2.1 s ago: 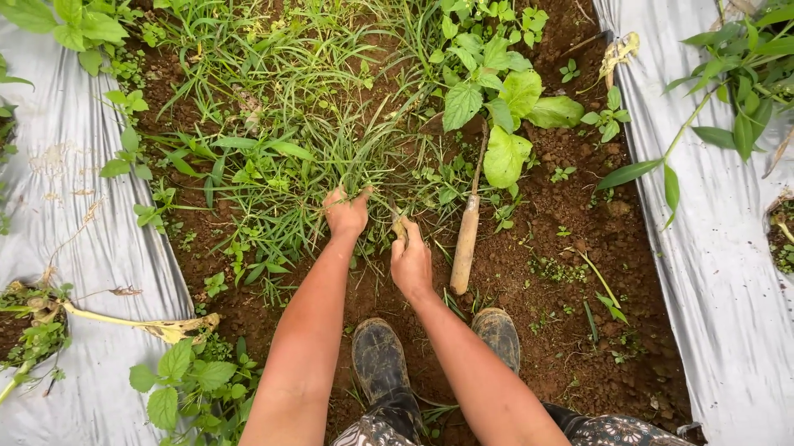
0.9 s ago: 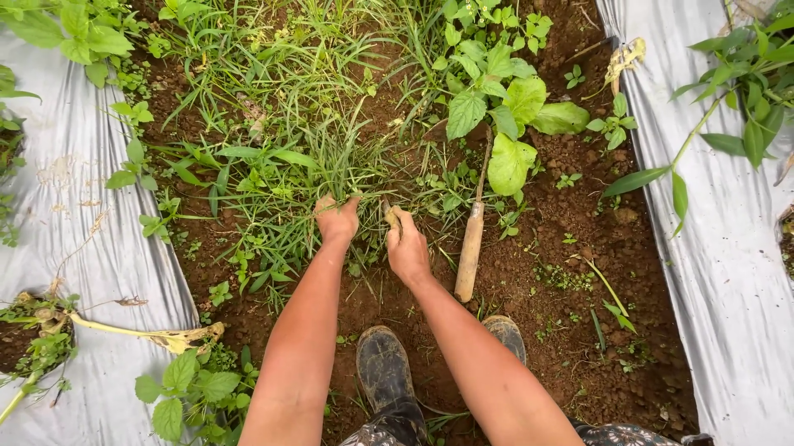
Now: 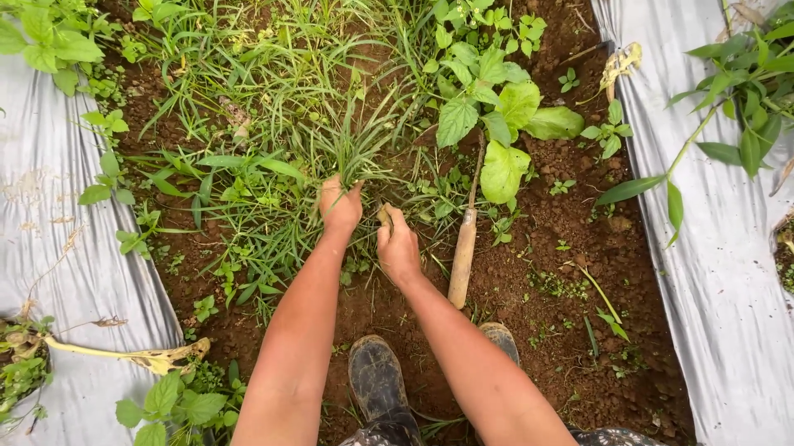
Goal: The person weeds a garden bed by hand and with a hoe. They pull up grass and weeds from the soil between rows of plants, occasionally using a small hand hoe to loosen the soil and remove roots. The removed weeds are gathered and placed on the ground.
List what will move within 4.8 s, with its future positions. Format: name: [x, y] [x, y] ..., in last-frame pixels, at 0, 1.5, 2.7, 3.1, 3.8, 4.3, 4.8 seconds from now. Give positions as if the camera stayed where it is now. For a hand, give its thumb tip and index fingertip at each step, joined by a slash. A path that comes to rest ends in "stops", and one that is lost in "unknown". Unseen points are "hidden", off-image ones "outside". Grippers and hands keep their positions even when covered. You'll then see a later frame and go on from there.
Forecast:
small knife with wooden handle: [383, 216] [374, 200] [373, 220] [379, 254] [414, 248] [492, 249] [515, 273]
clump of long grass: [351, 155] [353, 135] [302, 180] [339, 226] [378, 264] stops
left hand: [355, 194]/[352, 190] [367, 167]/[346, 158] [290, 215]/[282, 203] [326, 242]/[315, 232] [342, 255]/[332, 231] [404, 245]/[390, 226] [400, 251]/[390, 232]
right hand: [387, 230]/[385, 210] [379, 211]/[376, 192] [382, 238]/[379, 226] [383, 266]/[382, 252] [420, 265]/[421, 253] [493, 265]/[496, 258] [466, 244]/[484, 229]

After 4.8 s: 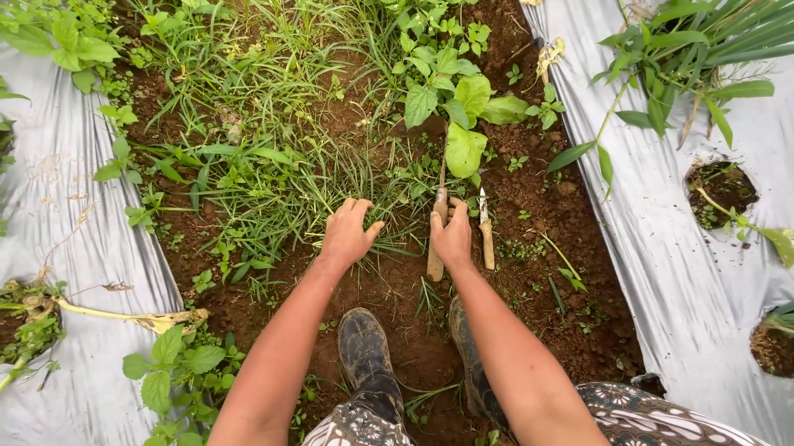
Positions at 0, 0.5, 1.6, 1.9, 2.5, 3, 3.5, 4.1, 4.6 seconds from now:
hand hoe with wooden handle: [442, 198] [453, 204] [381, 244] [441, 221] [416, 231] [451, 220] [458, 229] [470, 228] [463, 229]
left hand: [381, 225]/[371, 209] [371, 210]/[365, 195] [299, 185]/[287, 178] [315, 169]/[304, 161] [344, 176]/[334, 170] [359, 189]/[350, 183] [377, 185]/[372, 188] [367, 165]/[362, 180] [359, 167]/[356, 180]
right hand: [438, 214]/[454, 201] [443, 213]/[451, 212] [373, 251]/[380, 249] [425, 222]/[431, 222] [411, 232]/[416, 231] [435, 223]/[445, 220] [444, 230]/[454, 227] [451, 228]/[461, 226] [442, 232]/[451, 227]

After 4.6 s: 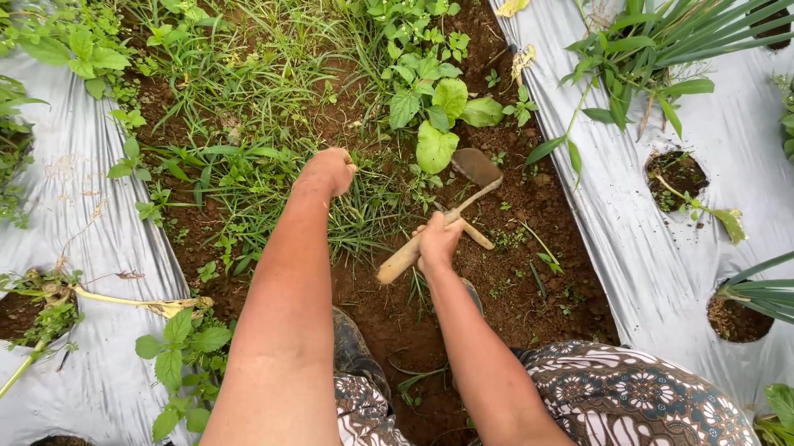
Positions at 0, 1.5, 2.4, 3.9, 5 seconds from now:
hand hoe with wooden handle: [449, 217] [418, 194] [386, 175] [378, 168] [409, 143]
broad-leaved weed: [414, 95] [414, 95] [414, 95] [383, 119] [373, 169]
left hand: [351, 161]/[348, 173] [339, 162]/[340, 169] [320, 155]/[321, 160] [314, 155]/[318, 160] [358, 159]/[357, 168]
right hand: [429, 219]/[438, 216] [407, 189]/[412, 194] [375, 171]/[384, 176] [371, 165]/[381, 168] [397, 146]/[403, 144]

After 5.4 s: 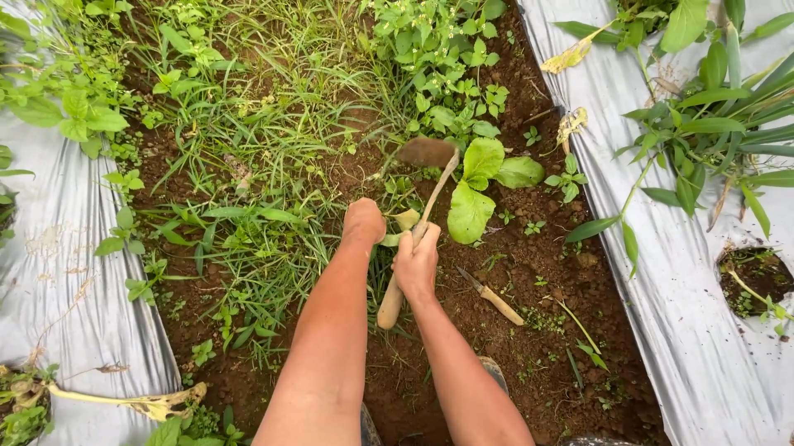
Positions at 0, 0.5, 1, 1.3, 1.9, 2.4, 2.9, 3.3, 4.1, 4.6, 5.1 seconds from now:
hand hoe with wooden handle: [421, 229] [414, 238] [408, 233] [437, 224] [422, 231] [410, 228] [369, 235] [413, 226] [367, 279] [372, 299] [384, 300]
broad-leaved weed: [397, 225] [397, 228] [393, 221] [397, 229] [381, 233] [358, 228] [351, 219] [357, 218] [353, 217] [356, 222] [339, 224]
left hand: [377, 214]/[374, 223] [374, 217]/[372, 224] [374, 219]/[374, 226] [373, 218]/[373, 224] [356, 219]/[359, 225] [333, 222]/[334, 216] [329, 210]/[327, 202] [321, 208]/[323, 202] [325, 197]/[319, 197] [333, 208]/[331, 204] [310, 234]/[310, 231]
right hand: [409, 230]/[416, 226] [406, 240]/[414, 236] [401, 250]/[407, 244] [418, 227]/[424, 225] [409, 236]/[414, 233] [402, 232]/[404, 232] [363, 234]/[362, 237] [402, 229]/[399, 231] [363, 280]/[356, 284] [372, 300]/[364, 301] [391, 296]/[378, 299]

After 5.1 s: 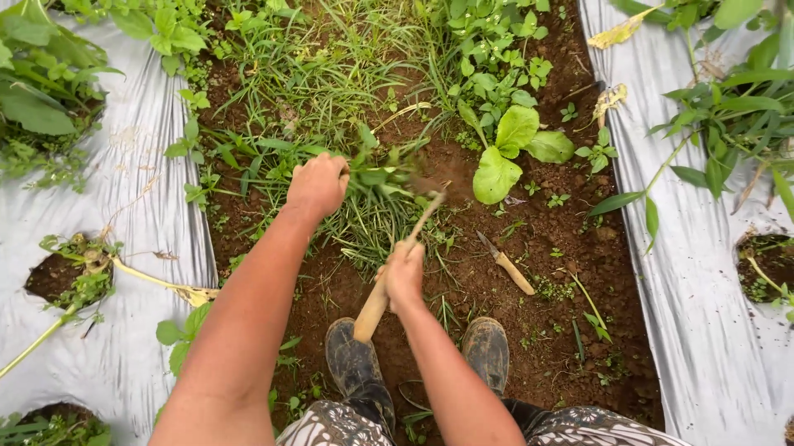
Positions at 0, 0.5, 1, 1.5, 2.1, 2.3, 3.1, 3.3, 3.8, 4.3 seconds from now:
hand hoe with wooden handle: [408, 244] [435, 240] [470, 233] [444, 229] [461, 225] [491, 227] [446, 231] [480, 222] [474, 220] [468, 219]
broad-leaved weed: [376, 173] [353, 175] stops
left hand: [348, 178]/[348, 177] [375, 209]/[376, 200] [373, 221]/[372, 209] stops
right hand: [416, 240]/[402, 244] [431, 240]/[424, 243] [468, 231]/[466, 231] [442, 231]/[437, 231] [458, 225]/[450, 227] [481, 224]/[476, 227] [442, 229]/[433, 230] [469, 219]/[462, 221] [471, 216]/[457, 217] [460, 217]/[451, 220]

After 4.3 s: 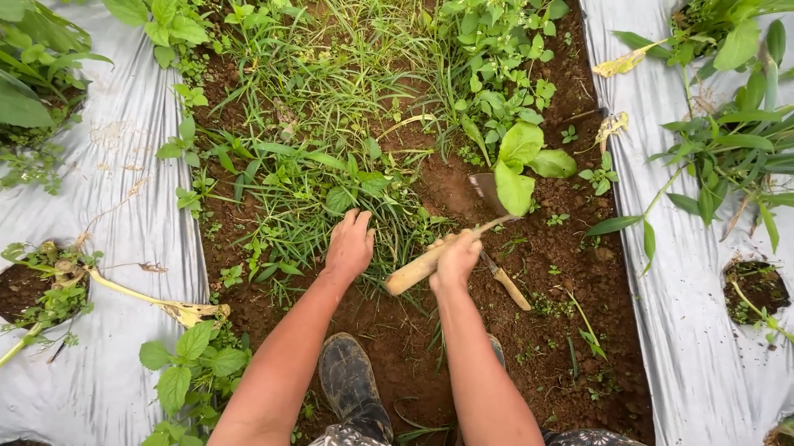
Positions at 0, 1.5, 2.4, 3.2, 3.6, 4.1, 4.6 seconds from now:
hand hoe with wooden handle: [473, 234] [454, 205] [431, 241] [412, 253] [478, 252] [486, 260] [470, 262]
right hand: [466, 232]/[455, 234] [449, 204]/[437, 207] [430, 240]/[418, 243] [415, 253]/[404, 257] [471, 252]/[458, 253] [482, 263]/[466, 262] [468, 264]/[454, 264]

